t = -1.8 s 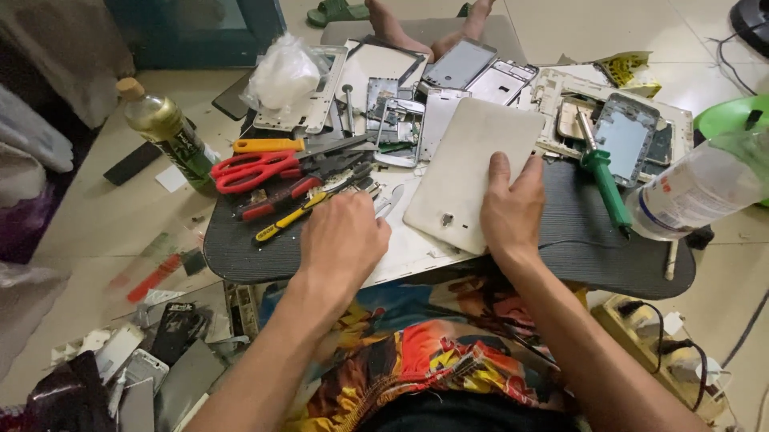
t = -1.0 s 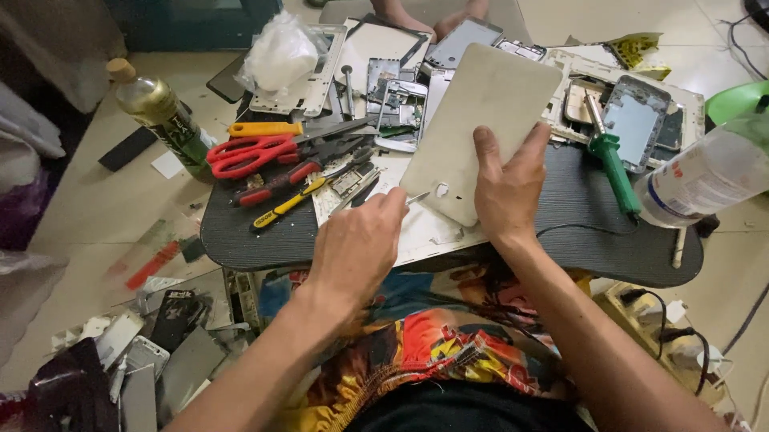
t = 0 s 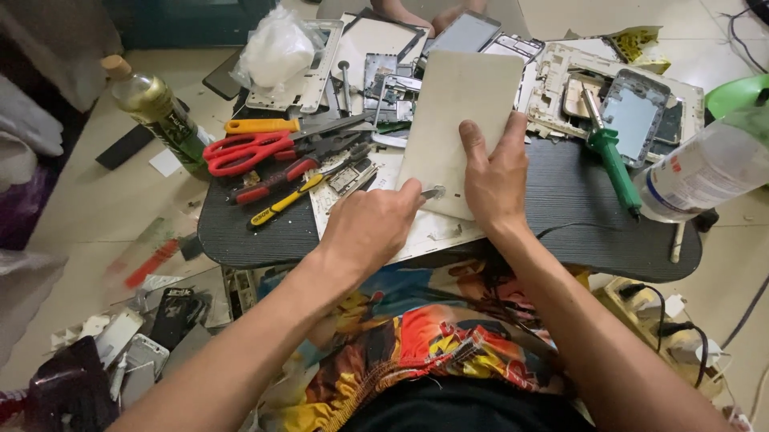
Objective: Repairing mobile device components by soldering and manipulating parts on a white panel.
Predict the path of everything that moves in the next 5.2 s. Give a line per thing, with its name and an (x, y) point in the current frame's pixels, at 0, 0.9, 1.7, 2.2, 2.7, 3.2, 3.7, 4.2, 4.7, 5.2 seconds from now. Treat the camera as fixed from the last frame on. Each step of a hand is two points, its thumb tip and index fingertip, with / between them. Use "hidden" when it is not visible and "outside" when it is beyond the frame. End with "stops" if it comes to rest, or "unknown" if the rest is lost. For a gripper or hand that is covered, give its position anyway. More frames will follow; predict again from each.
left hand: (405, 201)/(401, 207) (426, 204)/(412, 228) (421, 208)/(407, 224) (421, 203)/(412, 228) (417, 211)/(408, 219) (436, 201)/(434, 234) (433, 203)/(425, 222) (437, 194)/(417, 217) (416, 204)/(411, 211) (432, 188)/(419, 206)
right hand: (467, 121)/(487, 118) (464, 126)/(485, 123) (472, 122)/(486, 121) (472, 123)/(487, 122) (475, 123)/(489, 123) (481, 122)/(501, 114) stops

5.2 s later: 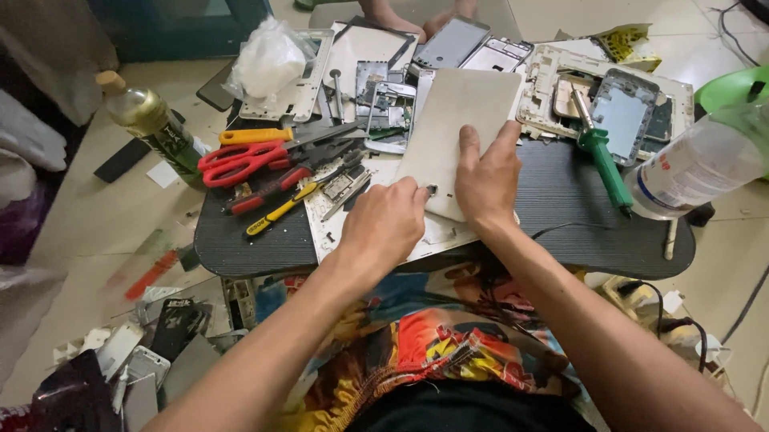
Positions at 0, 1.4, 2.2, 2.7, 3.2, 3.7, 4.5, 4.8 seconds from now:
left hand: (423, 193)/(411, 210) (417, 195)/(402, 213) (420, 203)/(413, 218) (405, 194)/(399, 203) (409, 188)/(403, 201) (410, 193)/(398, 210) (418, 194)/(401, 213) (415, 205)/(405, 222)
right hand: (473, 128)/(485, 130) (468, 128)/(482, 128) (464, 126)/(478, 124) (460, 128)/(476, 128) (457, 132)/(475, 131) (462, 130)/(477, 131) stops

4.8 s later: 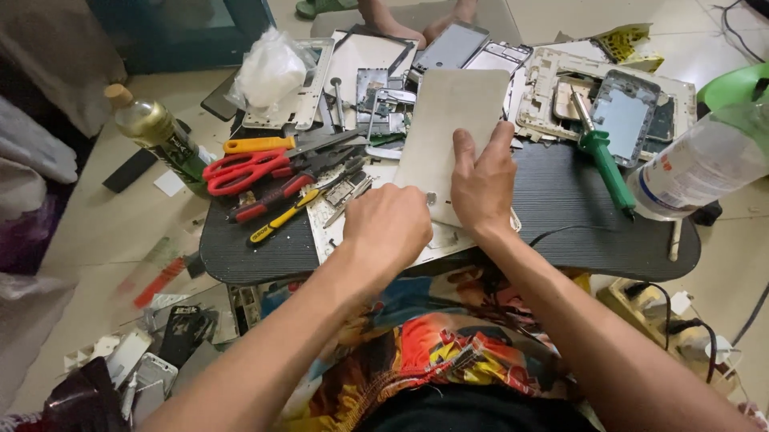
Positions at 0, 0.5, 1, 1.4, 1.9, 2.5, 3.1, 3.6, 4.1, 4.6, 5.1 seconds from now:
white tablet back cover: (452, 146) (454, 146) (457, 133) (476, 123) (411, 205) (420, 213) (428, 215) (429, 219) (438, 221) (479, 243) (471, 227)
small metal craft knife: hidden hidden hidden hidden hidden (355, 211) (369, 215) (370, 218) (382, 217) (394, 192) (396, 201)
left hand: (417, 210)/(407, 226) (415, 205)/(401, 222) (423, 208)/(415, 222) (429, 187)/(418, 215) (374, 173)/(369, 194) (388, 209)/(381, 199) (396, 222)/(388, 209) (392, 227)/(383, 215) (406, 227)/(395, 220) (385, 197)/(391, 206) (390, 204)/(379, 219)
right hand: (466, 131)/(477, 131) (466, 131)/(479, 129) (460, 129)/(481, 127) (486, 118)/(500, 114) (445, 197)/(443, 204) (471, 133)/(489, 122) (460, 147)/(464, 152) (436, 152)/(455, 150) (439, 156)/(461, 151) (446, 202)/(444, 170) (421, 188)/(422, 164)

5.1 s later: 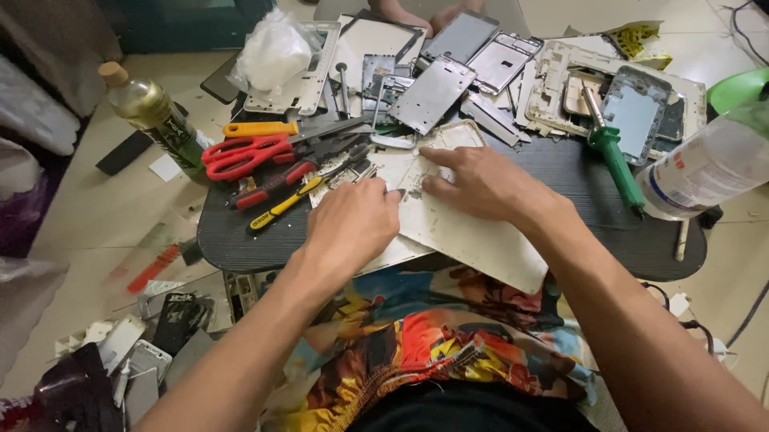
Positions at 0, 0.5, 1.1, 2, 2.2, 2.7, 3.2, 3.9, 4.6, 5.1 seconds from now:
white tablet back cover: (475, 221) (477, 220) (478, 219) (477, 221) (475, 221) (478, 222) (482, 222) (453, 125) (477, 117) (458, 109)
small metal craft knife: (400, 193) (407, 199) (407, 198) (414, 201) (408, 197) (395, 187) (382, 176) (362, 154) hidden hidden
left hand: (394, 196)/(382, 212) (411, 195)/(381, 221) (416, 198)/(376, 217) (412, 198)/(369, 221) (407, 193)/(376, 221) (406, 206)/(376, 219) (409, 195)/(377, 201) (376, 145)/(382, 154) (391, 184)/(390, 190) (399, 190)/(392, 204)
right hand: (426, 181)/(427, 157) (423, 182)/(420, 156) (425, 182)/(424, 155) (425, 184)/(422, 158) (424, 184)/(421, 159) (425, 185)/(423, 161) (424, 184)/(421, 158) (460, 162)/(463, 163) (460, 167)/(476, 151) (456, 167)/(463, 136)

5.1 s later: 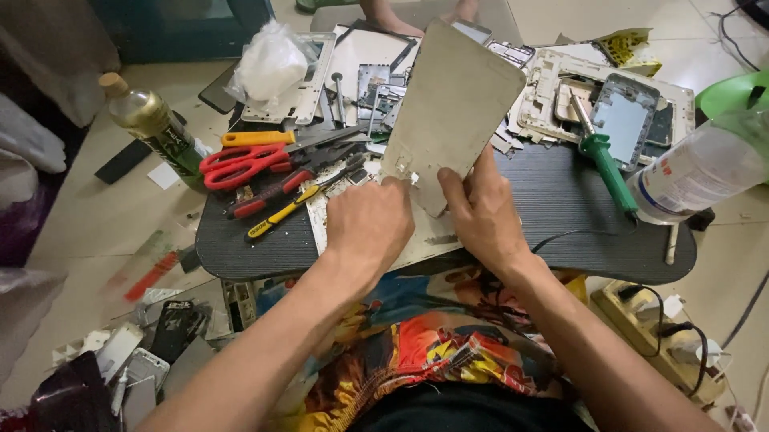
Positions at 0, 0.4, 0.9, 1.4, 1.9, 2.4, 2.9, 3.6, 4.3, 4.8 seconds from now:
left hand: (395, 194)/(388, 208) (401, 186)/(404, 209) (403, 183)/(401, 202) (394, 192)/(392, 206) (393, 191)/(390, 204) (386, 191)/(389, 194) (409, 181)/(401, 197) (391, 193)/(392, 193) (410, 179)/(411, 200) (406, 187)/(399, 202)
right hand: (450, 171)/(457, 141) (448, 171)/(457, 148) (448, 169)/(457, 153) (442, 172)/(456, 150) (429, 181)/(455, 161) (433, 177)/(459, 164) (425, 178)/(453, 164) (429, 177)/(453, 167) (435, 177)/(456, 163) (436, 179)/(459, 169)

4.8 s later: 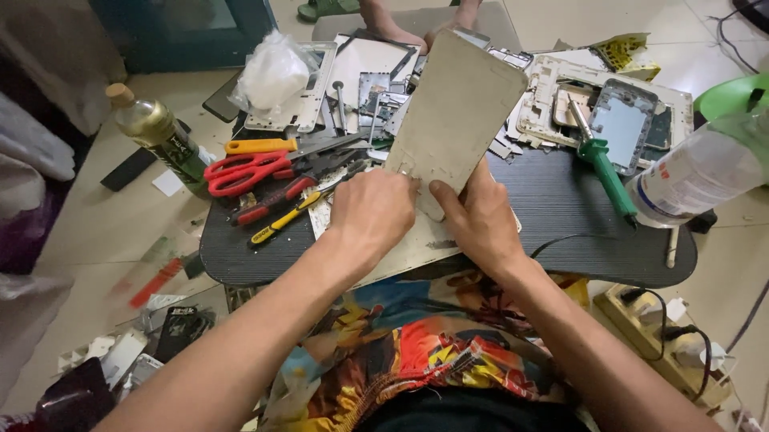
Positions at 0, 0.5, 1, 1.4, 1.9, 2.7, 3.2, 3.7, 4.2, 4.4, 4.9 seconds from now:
white tablet back cover: (454, 122) (455, 121) (451, 121) (449, 122) (450, 120) (450, 123) (442, 121) (430, 125) (445, 125) stops
left hand: (403, 194)/(397, 209) (401, 183)/(404, 203) (403, 186)/(408, 214) (394, 197)/(393, 200) (398, 190)/(408, 211) (380, 199)/(383, 201) (395, 200)/(391, 204) (396, 192)/(396, 214) (397, 201)/(397, 215) (404, 196)/(410, 221) (410, 192)/(406, 211)

